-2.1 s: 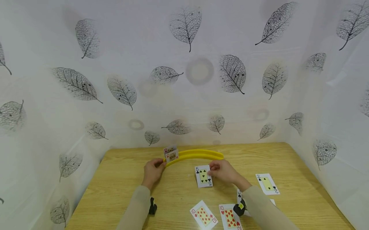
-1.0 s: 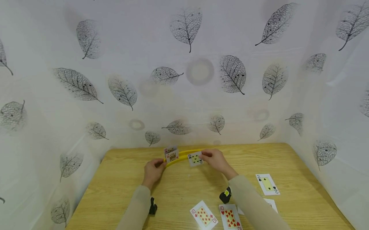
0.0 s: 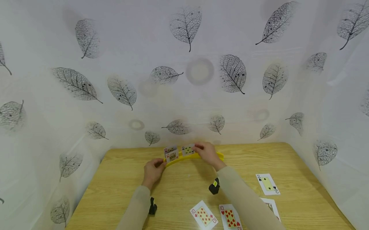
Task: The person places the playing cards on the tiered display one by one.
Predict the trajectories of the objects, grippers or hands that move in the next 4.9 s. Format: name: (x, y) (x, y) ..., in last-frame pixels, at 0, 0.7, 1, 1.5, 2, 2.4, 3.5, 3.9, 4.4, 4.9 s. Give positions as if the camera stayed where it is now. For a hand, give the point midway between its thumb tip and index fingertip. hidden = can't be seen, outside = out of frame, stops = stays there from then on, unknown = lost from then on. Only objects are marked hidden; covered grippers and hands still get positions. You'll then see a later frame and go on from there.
right hand: (193, 147) (191, 145) (190, 143) (189, 142) (190, 144) (190, 144) (194, 144) (200, 147) (200, 161) (199, 182)

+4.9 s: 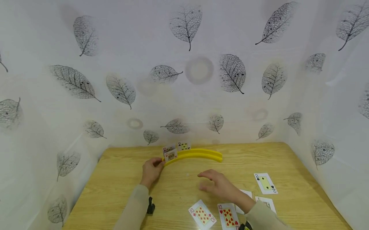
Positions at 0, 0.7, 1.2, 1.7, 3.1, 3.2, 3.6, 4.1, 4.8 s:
ten of diamonds playing card: (202, 215) (202, 215) (201, 214) (202, 213) (197, 180) (197, 177) (195, 166) (192, 154) (187, 150)
right hand: (198, 182) (198, 212) (199, 212) (200, 212) (200, 178) (200, 176) (200, 166) (195, 153) (190, 149)

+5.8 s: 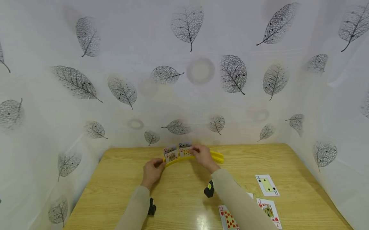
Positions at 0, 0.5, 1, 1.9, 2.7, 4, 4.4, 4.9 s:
right hand: (190, 152) (190, 152) (190, 151) (198, 155) (209, 168) (225, 205) (228, 215) (230, 216)

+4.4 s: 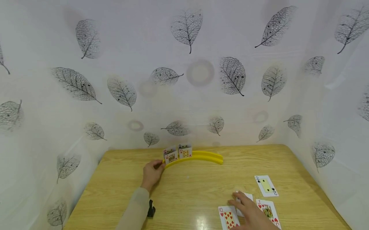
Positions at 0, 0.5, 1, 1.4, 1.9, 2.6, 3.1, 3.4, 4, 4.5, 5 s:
ten of hearts playing card: (229, 220) (230, 220) (228, 219) (229, 219) (227, 215) (224, 212) (222, 208) (221, 201) (219, 183) (218, 172) (214, 161)
right hand: (228, 216) (229, 217) (230, 218) (230, 219) (227, 215) (226, 206) (224, 207) (223, 200) (223, 185) (221, 174) (218, 164)

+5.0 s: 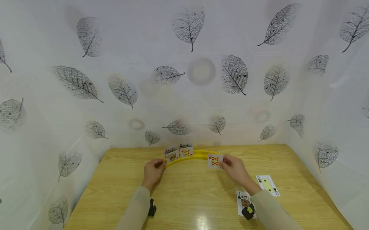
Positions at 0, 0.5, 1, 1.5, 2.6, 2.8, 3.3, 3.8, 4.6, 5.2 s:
ten of hearts playing card: (216, 161) (212, 152) (208, 147) (205, 145) (201, 145) stops
right hand: (220, 164) (216, 155) (212, 149) (209, 147) (206, 148) (206, 148) (206, 149) (207, 149) (206, 151) (209, 148)

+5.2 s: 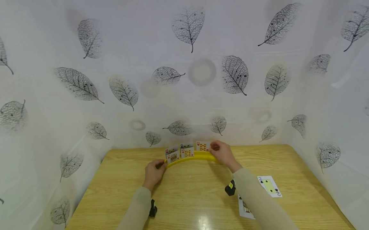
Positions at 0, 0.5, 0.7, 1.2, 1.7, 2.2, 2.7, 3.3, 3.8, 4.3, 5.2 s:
right hand: (210, 149) (217, 153) (220, 156) (229, 165) (238, 177) (243, 189) (245, 197) (247, 203) stops

